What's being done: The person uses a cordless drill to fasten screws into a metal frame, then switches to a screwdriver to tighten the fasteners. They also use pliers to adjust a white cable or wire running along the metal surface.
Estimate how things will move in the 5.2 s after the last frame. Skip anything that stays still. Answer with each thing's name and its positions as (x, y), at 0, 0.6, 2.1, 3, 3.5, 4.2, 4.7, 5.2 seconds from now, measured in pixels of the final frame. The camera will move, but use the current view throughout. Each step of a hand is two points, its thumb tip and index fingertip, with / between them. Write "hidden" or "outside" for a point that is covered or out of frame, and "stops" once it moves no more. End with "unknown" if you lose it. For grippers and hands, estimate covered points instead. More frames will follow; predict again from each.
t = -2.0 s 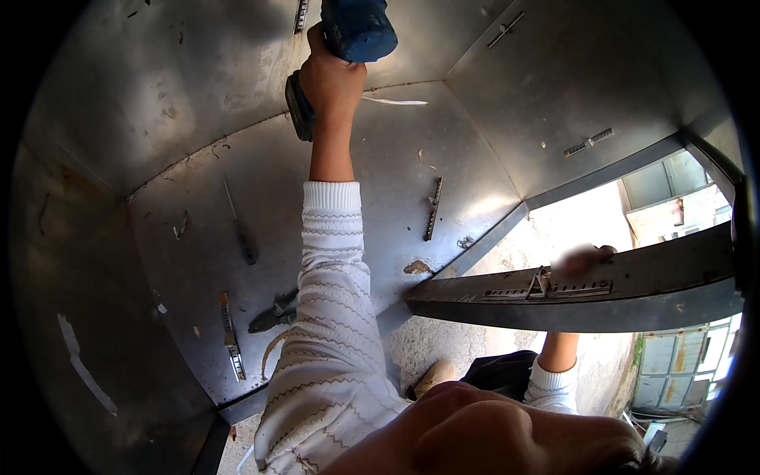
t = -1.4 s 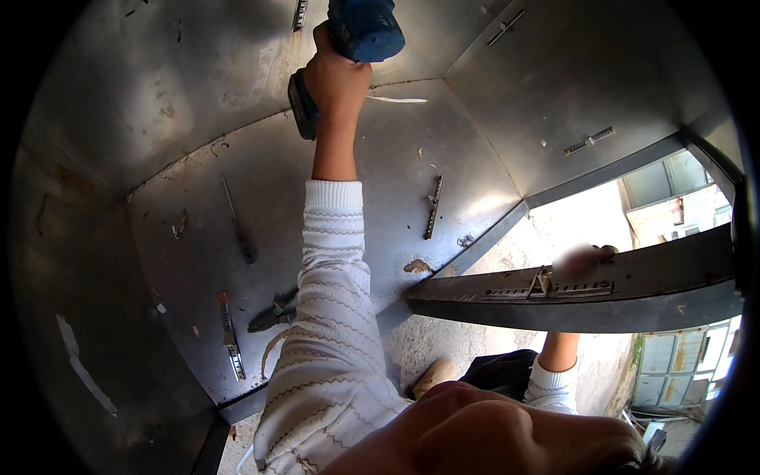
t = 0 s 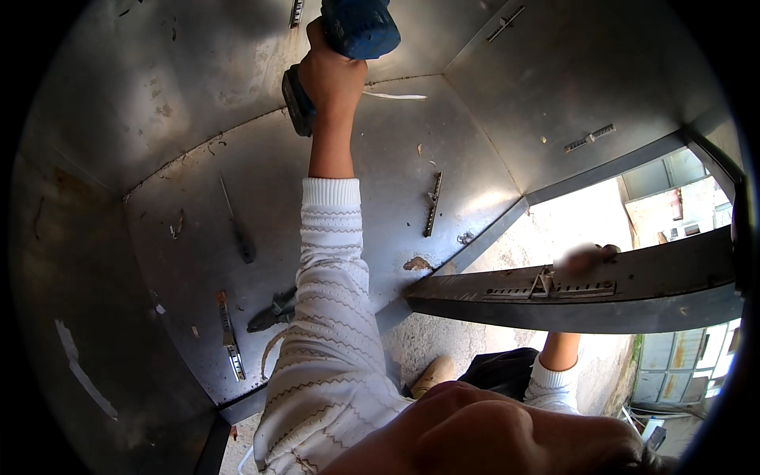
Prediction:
blue cordless drill: (344, 36) (351, 32) (290, 97) (326, 119) (323, 119) (335, 58) (331, 56) (325, 53)
left hand: (353, 47)/(326, 20) (360, 46)/(331, 20) (344, 39)/(324, 16) (347, 29)/(323, 13) (343, 29)/(321, 15) (336, 63)/(317, 33) (337, 58)/(313, 30) (325, 57)/(305, 27)
right hand: (607, 275)/(594, 253) (614, 278)/(599, 249) (600, 292)/(601, 250) (612, 284)/(599, 258) (608, 286)/(597, 257) (613, 285)/(598, 262) stops

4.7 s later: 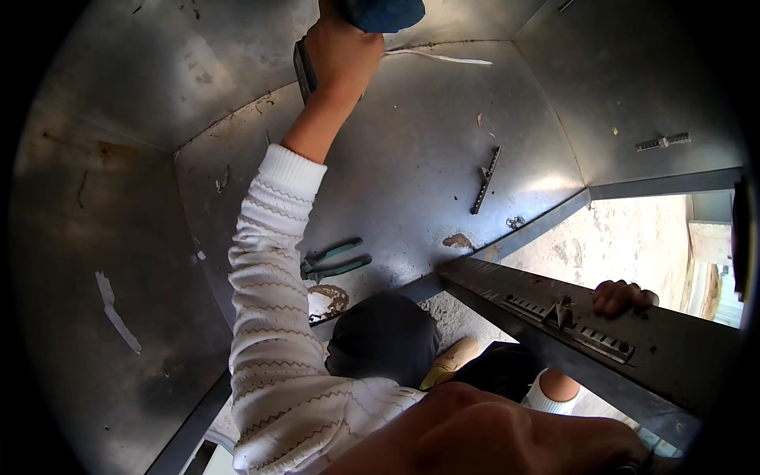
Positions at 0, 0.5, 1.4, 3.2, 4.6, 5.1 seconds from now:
blue cordless drill: (366, 18) (362, 15) (346, 9) (310, 73) (296, 51) (284, 105)
left hand: (373, 19)/outside (362, 19)/outside (359, 9)/outside outside outside/(290, 22) (316, 96)/(307, 94)

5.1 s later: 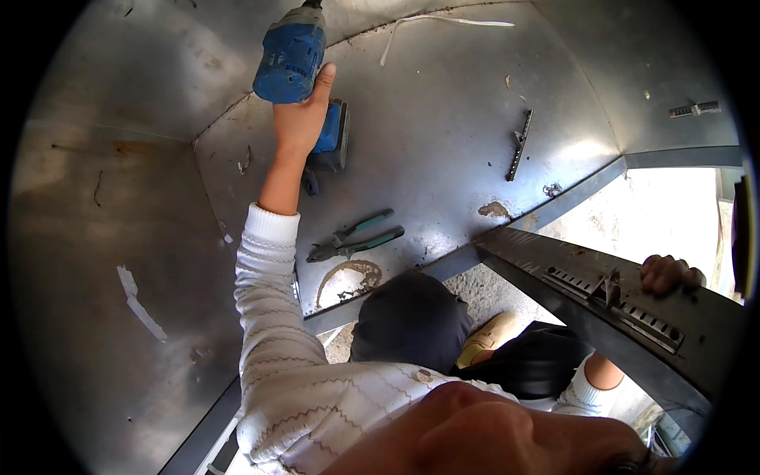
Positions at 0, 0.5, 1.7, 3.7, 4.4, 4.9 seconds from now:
blue cordless drill: (299, 77) (340, 68) (322, 65) stops
black-handled screwdriver: (310, 180) (310, 180) (292, 153) hidden hidden hidden
left hand: (331, 64)/(322, 63) (372, 54)/(360, 54) (326, 151)/(301, 144) unknown
right hand: (687, 319)/(689, 273) (676, 332)/(679, 300) outside unknown

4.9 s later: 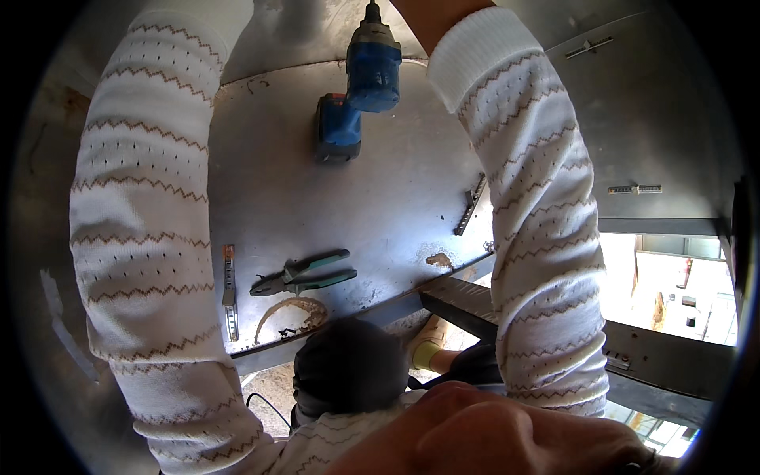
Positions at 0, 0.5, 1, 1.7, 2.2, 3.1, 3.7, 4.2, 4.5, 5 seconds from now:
blue cordless drill: (362, 89) (362, 89) (362, 89) (401, 100) (479, 19) (464, 27) (464, 27) (521, 42) (512, 45) (485, 44)
right hand: outside outside outside (374, 87)/(381, 80) outside outside outside outside outside outside/(473, 1)

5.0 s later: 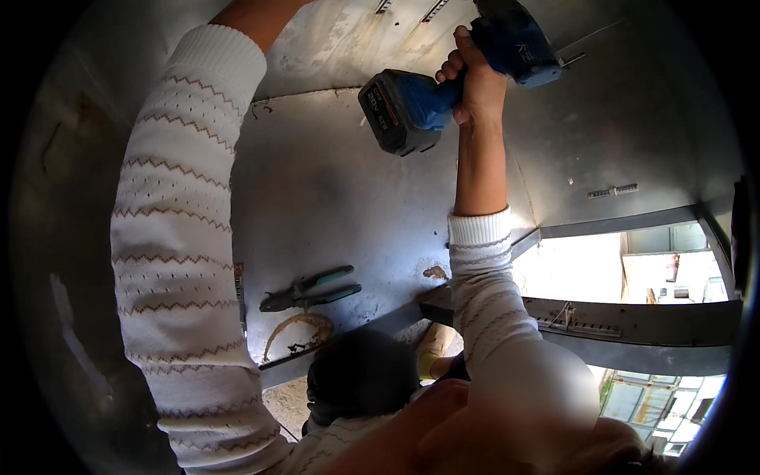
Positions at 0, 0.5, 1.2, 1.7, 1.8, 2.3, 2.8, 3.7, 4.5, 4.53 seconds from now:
blue cordless drill: (471, 77) (436, 139) (442, 167) stops
black-handled screwdriver: hidden (322, 53) (310, 132) (382, 173) (390, 182) (403, 216) (390, 224) (383, 224) (395, 178) (394, 174)
left hand: outside (314, 76)/(287, 81) (319, 160)/(300, 169) (373, 206)/(354, 192) (376, 221)/(362, 202) outside outside outside outside outside
right hand: (456, 28)/(460, 38) (411, 109)/(411, 107) (423, 146)/(429, 149) (410, 201)/(448, 192) (391, 207)/(413, 190) (379, 227)/(374, 218) (375, 238)/(369, 230) (369, 239)/(365, 232) (391, 196)/(379, 184) (391, 191)/(380, 179)

